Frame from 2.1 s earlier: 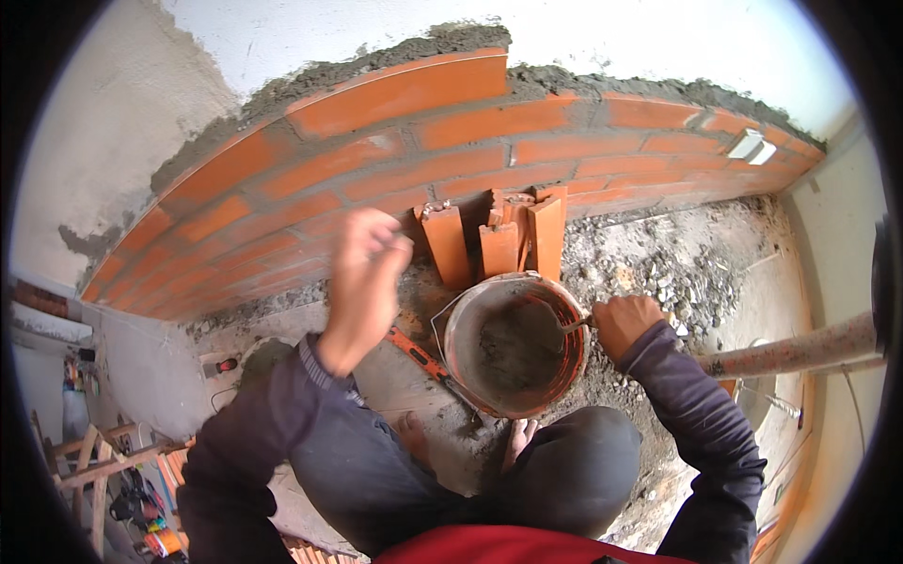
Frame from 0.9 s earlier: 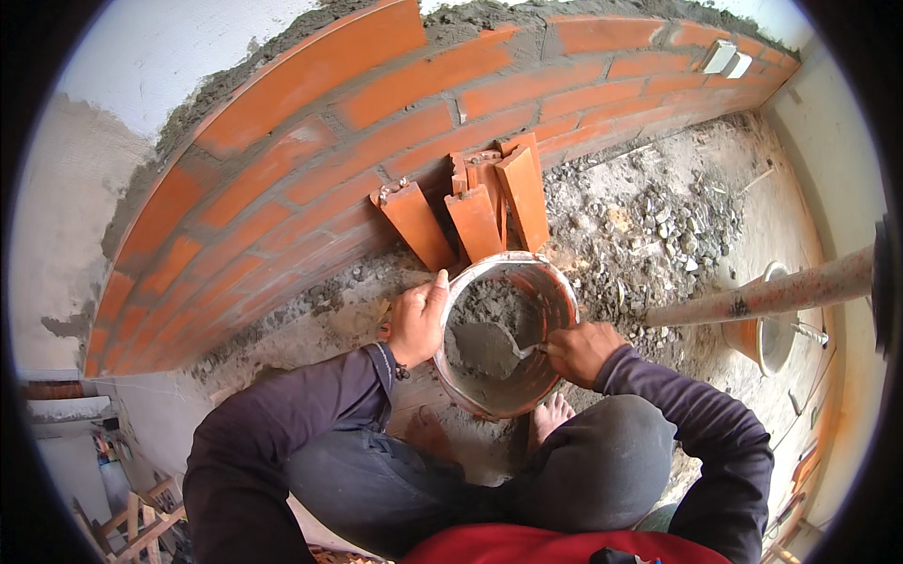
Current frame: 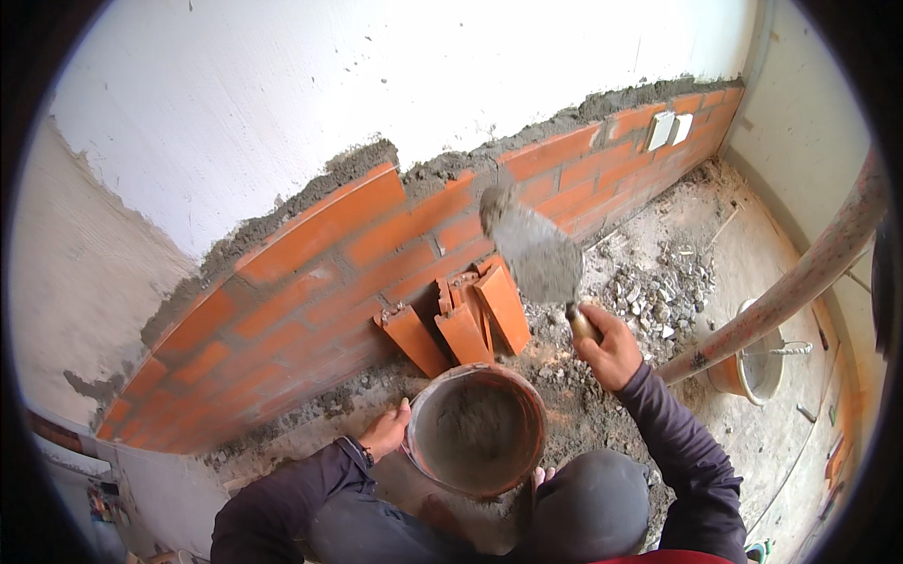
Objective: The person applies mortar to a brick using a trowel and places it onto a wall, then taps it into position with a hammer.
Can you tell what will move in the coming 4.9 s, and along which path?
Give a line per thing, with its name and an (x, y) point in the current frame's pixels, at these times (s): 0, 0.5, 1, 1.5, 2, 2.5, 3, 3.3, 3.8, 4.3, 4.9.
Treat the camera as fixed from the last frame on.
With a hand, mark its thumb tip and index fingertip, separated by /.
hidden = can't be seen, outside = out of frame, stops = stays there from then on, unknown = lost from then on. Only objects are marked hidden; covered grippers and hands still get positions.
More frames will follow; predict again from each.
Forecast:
steel trowel with wooden handle: (553, 272) (514, 216) (503, 223) (524, 233) (547, 214) (526, 171) (543, 163) (527, 165) (544, 161) (549, 160) (567, 169)
left hand: (405, 401)/(415, 427) (406, 401)/(411, 425) (407, 400)/(409, 423) (407, 397)/(412, 423) (412, 395)/(416, 419) stops
right hand: (581, 341)/(576, 315) (538, 299)/(550, 258) (556, 293)/(547, 255) (578, 298)/(572, 271) (595, 266)/(593, 242) (584, 173)/(586, 160) (610, 157)/(611, 151) (590, 155)/(588, 146) (605, 152)/(606, 145) (616, 156)/(607, 150) (630, 175)/(629, 164)

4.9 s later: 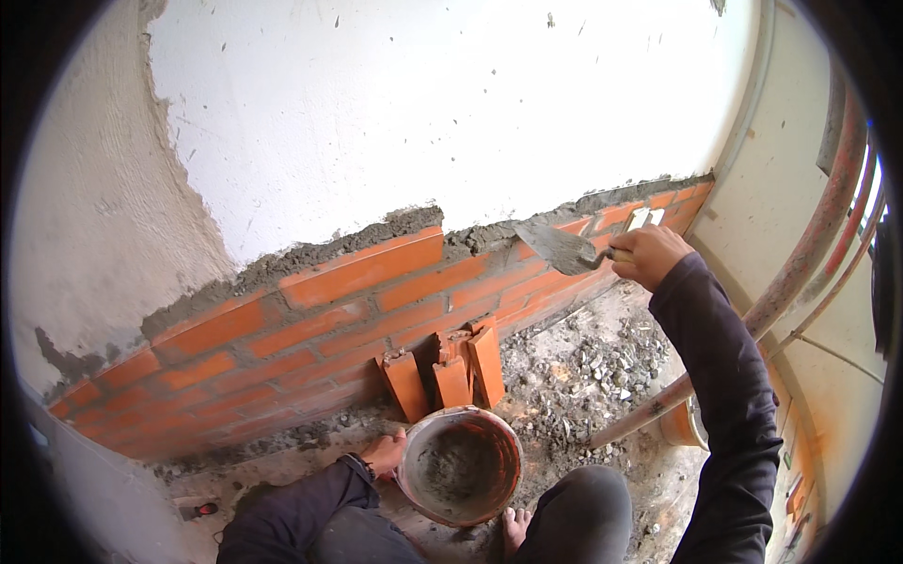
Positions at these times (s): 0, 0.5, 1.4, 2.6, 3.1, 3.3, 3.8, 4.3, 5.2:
steel trowel with wooden handle: (571, 252) (562, 273) (537, 382) (504, 494) (522, 487) (556, 421) (540, 278) (538, 297) (561, 258)
orange mortar bucket: (460, 465) (458, 466) (471, 465) (494, 460) (492, 460) (484, 461) (482, 460) (484, 459) (492, 456)
left hand: (401, 428)/(400, 452) (400, 429)/(399, 451) (416, 430)/(411, 451) (456, 419)/(452, 441) (442, 422)/(443, 440) (431, 426)/(432, 439) (429, 418)/(428, 437) (432, 416)/(432, 433) (459, 404)/(460, 422)
right hand: (619, 263)/(618, 253) (591, 320)/(596, 315) (582, 411)/(587, 392) (537, 492)/(531, 485) (546, 502)/(563, 502) (577, 458)/(570, 461) (555, 319)/(562, 314) (568, 340)/(572, 336) (610, 272)/(614, 268)

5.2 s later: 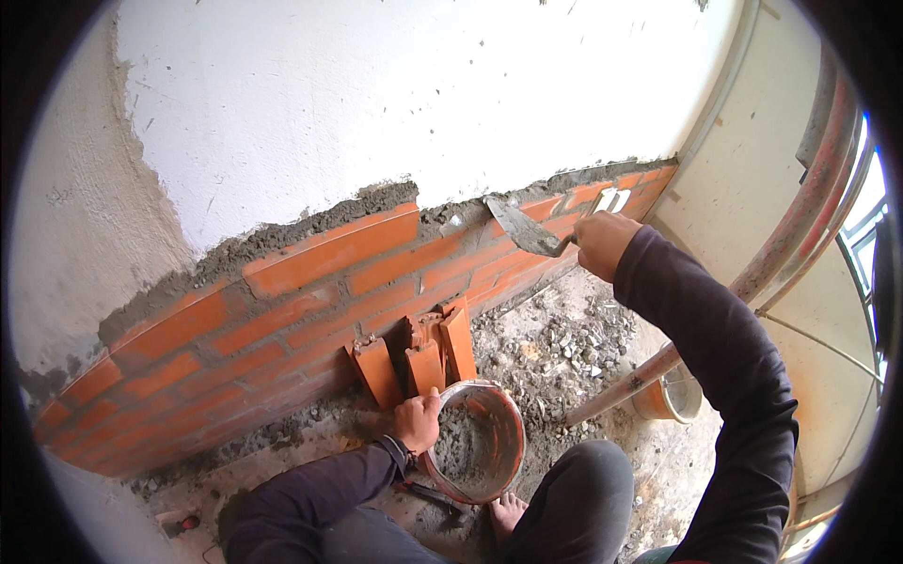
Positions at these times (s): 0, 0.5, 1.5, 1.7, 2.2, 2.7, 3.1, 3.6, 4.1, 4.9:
steel trowel with wooden handle: (535, 237) (540, 232) (523, 244) (522, 252) (491, 273) (550, 420) (503, 443) (500, 455) (506, 472) (545, 254)
orange mortar bucket: (473, 441) (468, 441) (463, 441) (463, 442) (468, 439) (475, 441) (476, 441) (479, 442) (476, 440) (450, 447)
left hand: (434, 390)/(435, 409) (431, 390)/(431, 409) (412, 393)/(410, 413) (411, 395)/(409, 416) (420, 389)/(416, 411) (440, 388)/(436, 413) (446, 389)/(442, 410) (448, 394)/(445, 412) (435, 396)/(435, 417) (389, 404)/(399, 418)
right hand: (586, 250)/(588, 246) (597, 239)/(593, 238) (556, 284)/(554, 282) (551, 297)/(548, 292) (521, 323)/(522, 314) (585, 404)/(589, 396) (535, 420)/(540, 421) (529, 426)/(534, 426) (541, 468)/(550, 461) (540, 306)/(535, 303)

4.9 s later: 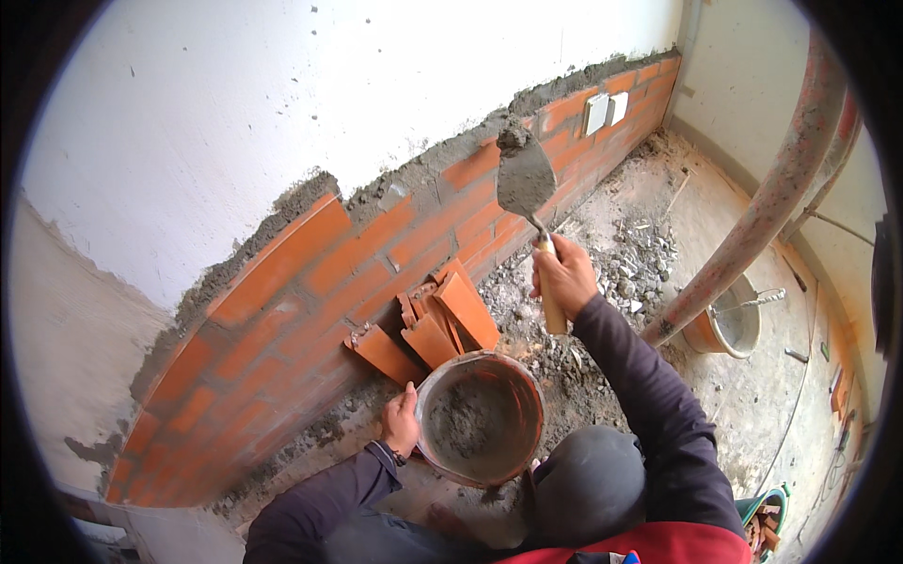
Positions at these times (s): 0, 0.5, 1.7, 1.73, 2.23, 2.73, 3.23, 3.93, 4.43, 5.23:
steel trowel with wooden handle: (528, 192) (490, 189) (537, 138) (535, 138) (532, 143) (542, 139) (555, 184) (530, 181) (477, 219) (418, 259)
left hand: (407, 386)/(424, 396) (406, 387)/(420, 395) (433, 367)/(443, 384) (433, 367)/(443, 384) (437, 364)/(448, 382) (434, 365)/(445, 383) (427, 369)/(435, 388) (402, 385)/(420, 397) (397, 387)/(414, 400) (398, 386)/(408, 407)
right hand: (536, 253)/(531, 250) (508, 244)/(518, 226) (595, 134)/(595, 127) (593, 134)/(593, 126) (583, 134)/(591, 125) (599, 131)/(595, 127) (587, 234)/(597, 226) (555, 231)/(558, 224) (505, 269)/(507, 263) (462, 305)/(470, 301)

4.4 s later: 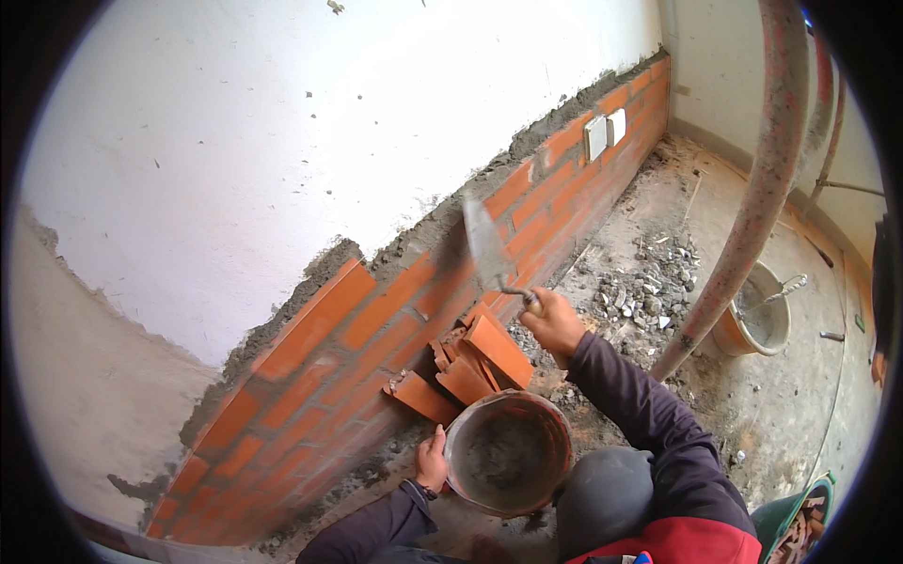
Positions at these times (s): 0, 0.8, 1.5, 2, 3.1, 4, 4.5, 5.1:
steel trowel with wooden handle: (492, 264) (441, 309) (481, 293) (449, 292) (585, 431) (651, 437) (679, 409) (698, 395)
orange mortar bucket: (506, 453) (508, 452) (511, 450) (513, 450) (510, 453) (511, 452) (503, 452) (621, 299)
left hand: (435, 428)/(453, 439) (437, 427)/(448, 445) (440, 425)/(454, 438) (445, 421)/(458, 432) (441, 425)/(452, 440) (443, 425)/(445, 439) (541, 413)/(535, 441) (636, 250)/(640, 267)
right hand: (524, 308)/(526, 302) (486, 346)/(494, 342) (510, 345)/(511, 341) (492, 333)/(501, 327) (618, 435)/(615, 425) (689, 454)/(690, 451) (680, 459)/(691, 465) (678, 452)/(680, 456)

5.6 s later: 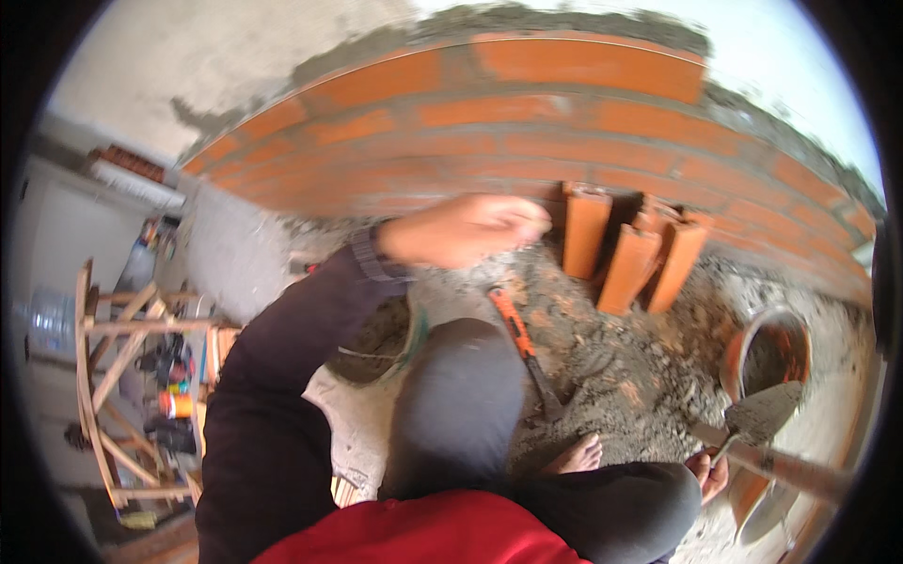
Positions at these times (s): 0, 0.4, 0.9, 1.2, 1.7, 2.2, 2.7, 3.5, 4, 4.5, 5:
steel trowel with wooden handle: (755, 420) (735, 331) (732, 350) (740, 338) (842, 301) (825, 330) (814, 291) hidden (812, 207) (500, 211) (408, 283)
green mortar bucket: (370, 336) (370, 336) (374, 302) (401, 282) (414, 281) stops
orange brick slab: (628, 269) (628, 269) (628, 269) (628, 269) (628, 269) (621, 269) (635, 309) (746, 298) (553, 207) (203, 155) (184, 146)
left hand: (517, 243)/(529, 235) (294, 317)/(302, 321) (319, 268)/(323, 278) (340, 261)/(348, 267) (331, 275)/(329, 272) (623, 264)/(608, 221) (644, 315)/(633, 301) (711, 210)/(724, 227) (586, 215)/(531, 164) (159, 227)/(235, 130) (164, 189)/(228, 112)
right hand: (705, 458)/(715, 451) (711, 390)/(722, 376) (699, 406)/(710, 420) (708, 397)/(718, 416) (790, 382)/(767, 394) (781, 412)/(740, 427) (743, 368)/(748, 378) (772, 394)/(798, 386) (667, 355)/(710, 342) (543, 253)/(550, 234) (430, 282)/(434, 275)

